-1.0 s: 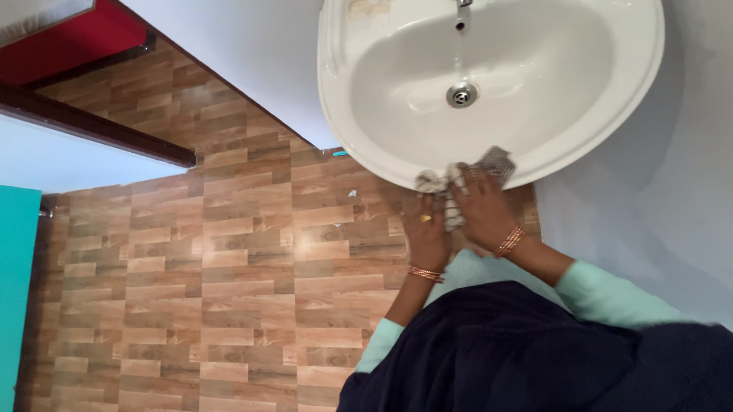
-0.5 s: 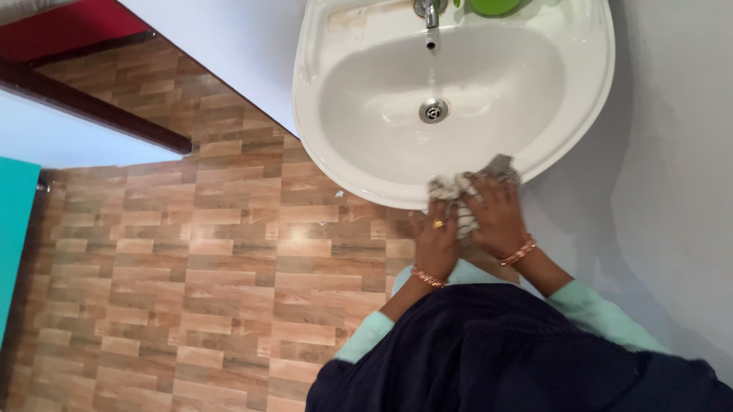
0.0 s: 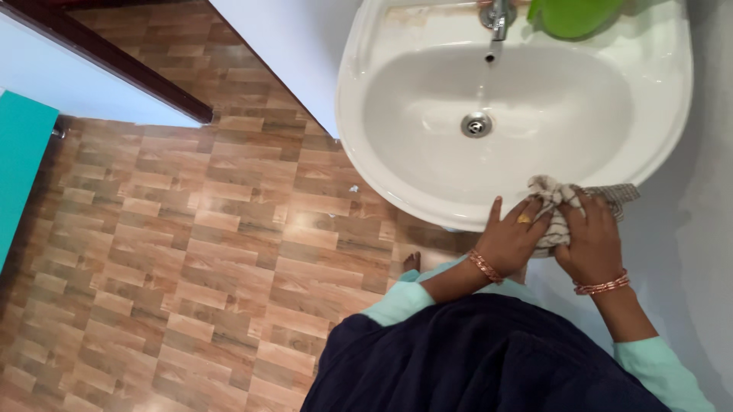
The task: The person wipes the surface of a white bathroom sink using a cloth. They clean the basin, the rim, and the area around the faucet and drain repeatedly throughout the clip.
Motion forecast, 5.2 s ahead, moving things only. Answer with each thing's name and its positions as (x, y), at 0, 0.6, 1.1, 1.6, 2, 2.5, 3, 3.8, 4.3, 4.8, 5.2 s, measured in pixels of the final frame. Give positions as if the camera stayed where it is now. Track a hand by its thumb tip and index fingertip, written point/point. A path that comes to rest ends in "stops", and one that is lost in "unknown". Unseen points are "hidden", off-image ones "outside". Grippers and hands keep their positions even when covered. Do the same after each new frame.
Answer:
checked cleaning cloth: (559, 208) (371, 167) (390, 172) (486, 187) (423, 185) (347, 89) (379, 10) (367, 87) (407, 174) (401, 169) (422, 127)
left hand: (533, 235)/(547, 210) (363, 197)/(365, 167) (384, 198)/(383, 169) (469, 218)/(475, 193) (413, 220)/(417, 192) (357, 115)/(342, 86) (372, 31)/(373, 12) (359, 111)/(361, 87) (407, 201)/(401, 169) (393, 179)/(389, 164) (419, 158)/(422, 137)
right hand: (566, 235)/(561, 199) (378, 183)/(371, 156) (399, 196)/(392, 165) (500, 211)/(483, 184) (435, 204)/(425, 180) (359, 100)/(345, 78) (382, 27)/(375, 4) (375, 112)/(367, 82) (423, 195)/(409, 168) (413, 176)/(399, 166) (428, 151)/(426, 126)

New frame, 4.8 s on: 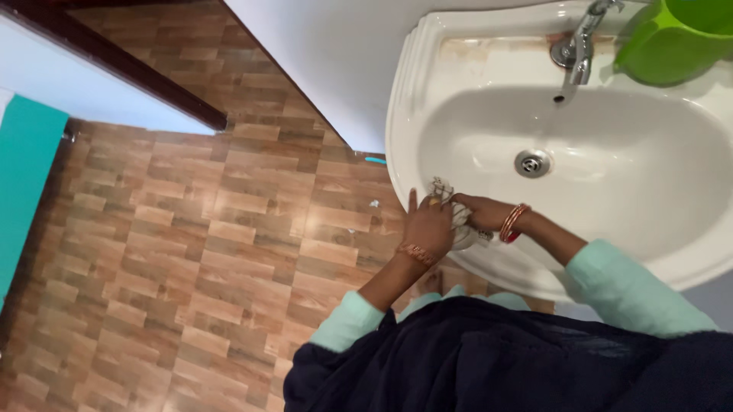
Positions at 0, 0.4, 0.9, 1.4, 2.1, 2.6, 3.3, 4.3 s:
checked cleaning cloth: (457, 214) (477, 161) (544, 176) (548, 245) (523, 270) (426, 198) (519, 249) (506, 264)
left hand: (451, 230)/(445, 211) (474, 199)/(476, 172) (521, 211)/(535, 173) (547, 259)/(529, 248) (495, 294)/(515, 273) (414, 224)/(424, 194) (507, 280)/(516, 246) (475, 284)/(503, 264)
right hand: (469, 221)/(450, 206) (482, 188)/(479, 159) (531, 212)/(544, 173) (562, 261)/(556, 247) (546, 297)/(528, 264) (432, 232)/(435, 190) (534, 280)/(523, 238) (514, 286)/(504, 253)

